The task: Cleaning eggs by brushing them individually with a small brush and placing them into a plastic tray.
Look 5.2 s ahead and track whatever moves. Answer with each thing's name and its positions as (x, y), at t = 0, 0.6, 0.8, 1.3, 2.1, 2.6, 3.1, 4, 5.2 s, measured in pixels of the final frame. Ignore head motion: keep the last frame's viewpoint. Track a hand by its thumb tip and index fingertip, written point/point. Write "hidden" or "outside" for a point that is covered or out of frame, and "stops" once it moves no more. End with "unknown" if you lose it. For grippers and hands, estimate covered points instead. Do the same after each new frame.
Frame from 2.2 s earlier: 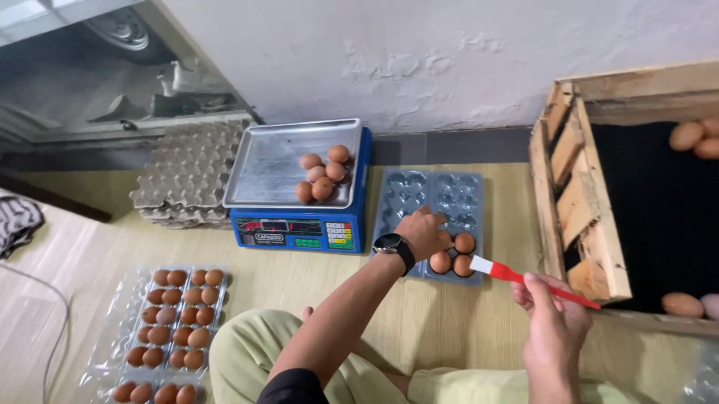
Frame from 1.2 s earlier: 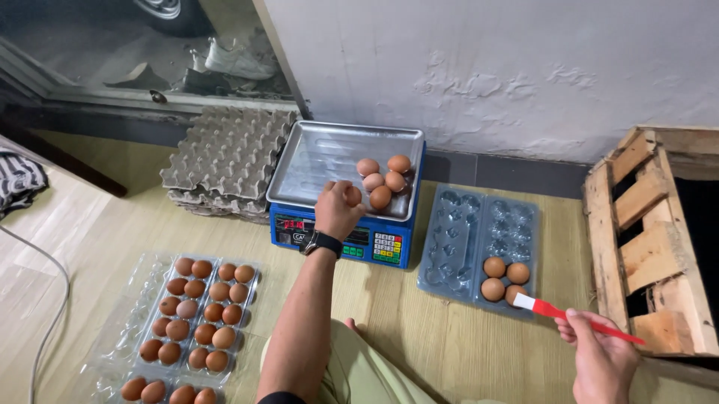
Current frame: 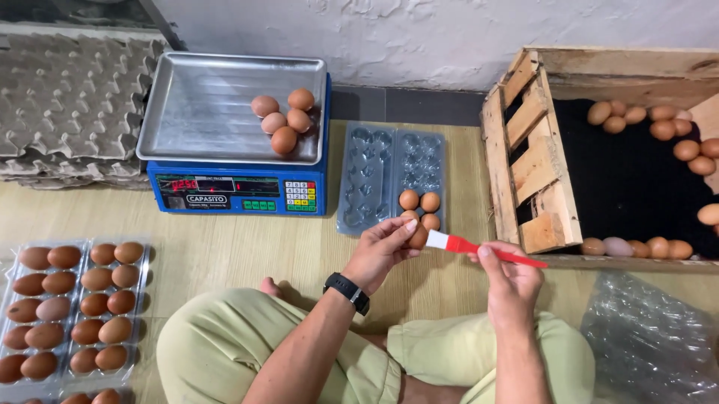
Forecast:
red brush with white bristles: (481, 249) (484, 253) (488, 250) (486, 253) (483, 251) (489, 252) (485, 245) (467, 259) (472, 232)
brown egg: (416, 235) (418, 233) (421, 234) (424, 238) (424, 242) (425, 239) (421, 238) (415, 249) (417, 213)
left hand: (415, 223)/(416, 223) (415, 226)/(425, 229) (415, 229)/(420, 221) (420, 229)/(425, 221) (421, 237)/(430, 227) (418, 235)/(429, 226) (423, 233)/(425, 223) (414, 236)/(417, 234) (412, 216)/(412, 199)
right hand: (479, 248)/(482, 243) (482, 254)/(486, 249) (484, 250)/(491, 243) (474, 251)/(482, 247) (480, 249)/(485, 245) (493, 254)/(496, 247) (482, 244)/(487, 239) (462, 258)/(459, 253) (470, 234)/(470, 228)

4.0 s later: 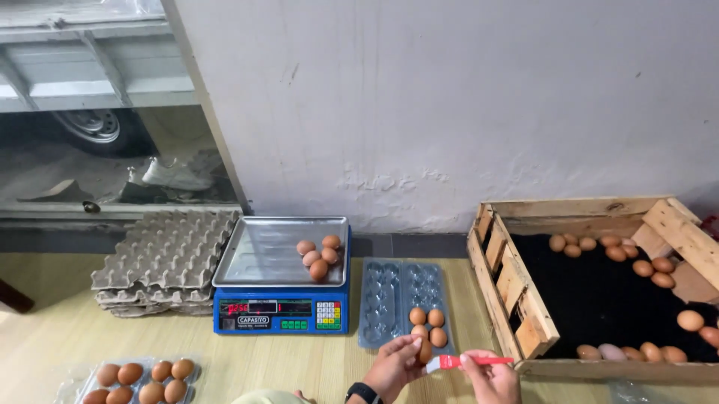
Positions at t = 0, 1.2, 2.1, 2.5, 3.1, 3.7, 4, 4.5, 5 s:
red brush with white bristles: (470, 361) (467, 335) (476, 336) (469, 337) (469, 338) (468, 339) (468, 337) (478, 335) (480, 336)
brown egg: (422, 350) (420, 322) (424, 326) (424, 329) (423, 330) (423, 326) (421, 326) (424, 327) (429, 332)
left hand: (421, 340)/(423, 340) (418, 323)/(417, 311) (421, 323)/(418, 315) (422, 323)/(423, 314) (422, 324)/(424, 319) (417, 322)/(420, 314) (418, 323)/(419, 315) (425, 326)/(421, 317) (429, 334)/(424, 322)
right hand: (464, 360)/(462, 358) (466, 336)/(466, 332) (473, 332)/(478, 328) (462, 332)/(466, 330) (460, 335)/(465, 332) (460, 336)/(466, 333) (457, 335)/(464, 332) (475, 330)/(480, 328) (479, 334)/(482, 331)

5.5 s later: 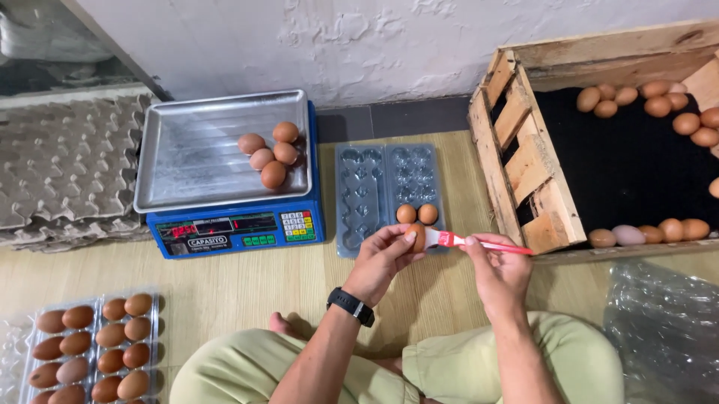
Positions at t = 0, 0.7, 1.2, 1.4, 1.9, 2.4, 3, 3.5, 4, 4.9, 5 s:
red brush with white bristles: (477, 244) (482, 243) (478, 245) (487, 244) (485, 242) (478, 244) (476, 245) (491, 241) (477, 244) (464, 254) (480, 245)
left hand: (414, 233)/(414, 226) (405, 232)/(411, 226) (414, 243)/(416, 228) (416, 240)/(411, 225) (414, 240)/(415, 226) (426, 249)/(421, 226) (409, 234)/(421, 227) (405, 232)/(417, 227) (408, 234)/(418, 228) (399, 230)/(408, 225) (395, 233)/(406, 228)
right hand: (465, 239)/(471, 235) (478, 239)/(482, 234) (473, 243)/(476, 238) (485, 239)/(491, 233) (482, 239)/(485, 234) (469, 242)/(475, 236) (467, 242)/(475, 236) (488, 237)/(493, 233) (472, 242)/(476, 238) (456, 254)/(466, 249) (474, 244)/(480, 238)

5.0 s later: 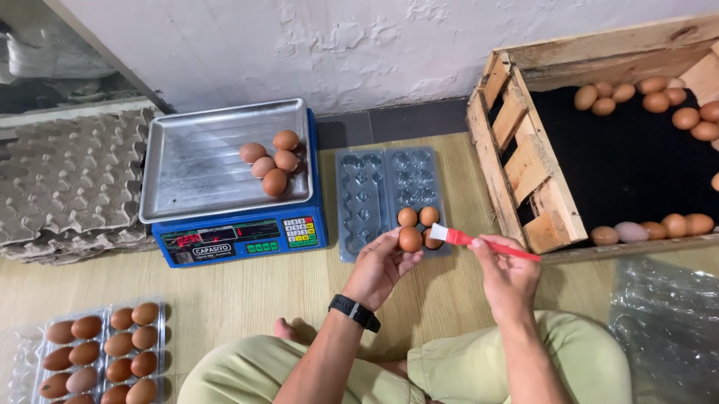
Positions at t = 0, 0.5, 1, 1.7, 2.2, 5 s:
red brush with white bristles: (481, 245) (474, 252) (488, 242) (527, 240) (523, 233) (261, 164)
brown egg: (410, 239) (417, 244) (427, 256) (414, 210) (426, 194) hidden
left hand: (396, 234)/(406, 229) (404, 233)/(418, 226) (421, 244)/(425, 236) (411, 210)/(408, 197) (423, 198)/(425, 187) unknown
right hand: (474, 243)/(480, 237) (467, 252)/(474, 245) (490, 238)/(491, 236) (523, 237)/(526, 233) (525, 232)/(523, 226) (249, 185)/(276, 171)

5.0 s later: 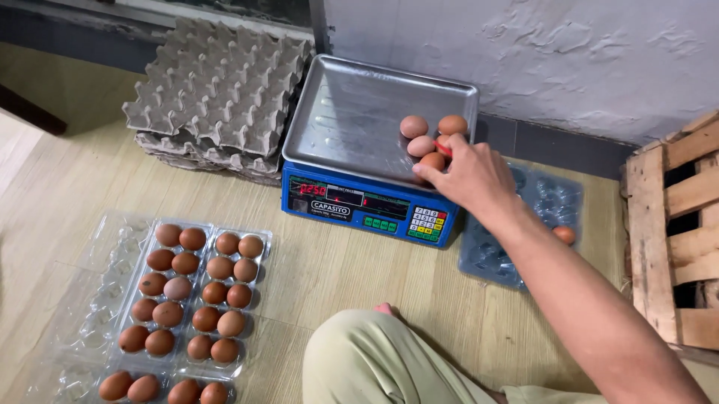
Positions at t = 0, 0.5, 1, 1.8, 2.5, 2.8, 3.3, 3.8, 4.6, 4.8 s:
red brush with white bristles: (443, 149) (473, 159) (616, 295) (656, 312) (602, 303) (635, 312) (626, 299) (634, 307) (638, 303) (625, 302)
brown egg: (430, 166) (460, 171) (568, 281) (596, 282) (551, 277) (538, 258) (544, 268) (544, 262) (550, 268) (551, 262)
right hand: (423, 167)/(451, 162) (451, 178)/(470, 164) (574, 277)/(588, 267) (614, 297)/(615, 276) (566, 298)/(573, 275) (684, 296)/(631, 280) (628, 301)/(634, 295) (636, 305)/(647, 300) (641, 305)/(651, 305) (633, 304)/(637, 301)

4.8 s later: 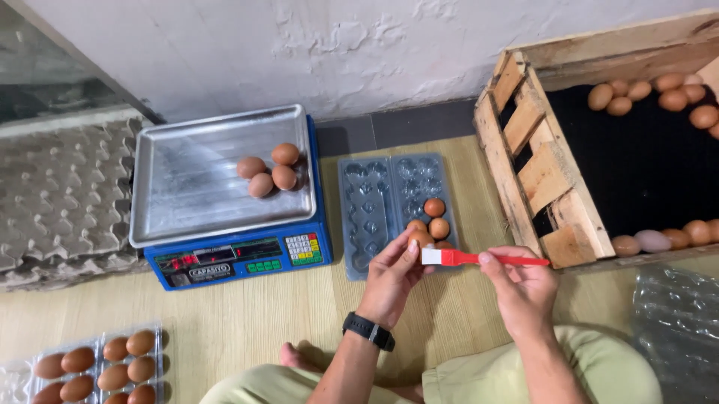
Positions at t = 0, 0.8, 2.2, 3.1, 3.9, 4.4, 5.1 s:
left hand: (416, 251)/(416, 230) (418, 253)/(424, 240) (416, 245)/(423, 230) (405, 245)/(404, 239) (410, 245)/(409, 235) (411, 245)/(413, 232) (419, 251)/(421, 230)
right hand: (485, 259)/(491, 254) (489, 251)/(492, 247) (498, 251)/(500, 246) (478, 265)/(483, 257) (492, 254)/(499, 249) (490, 259)/(499, 253) (495, 264)/(499, 257)

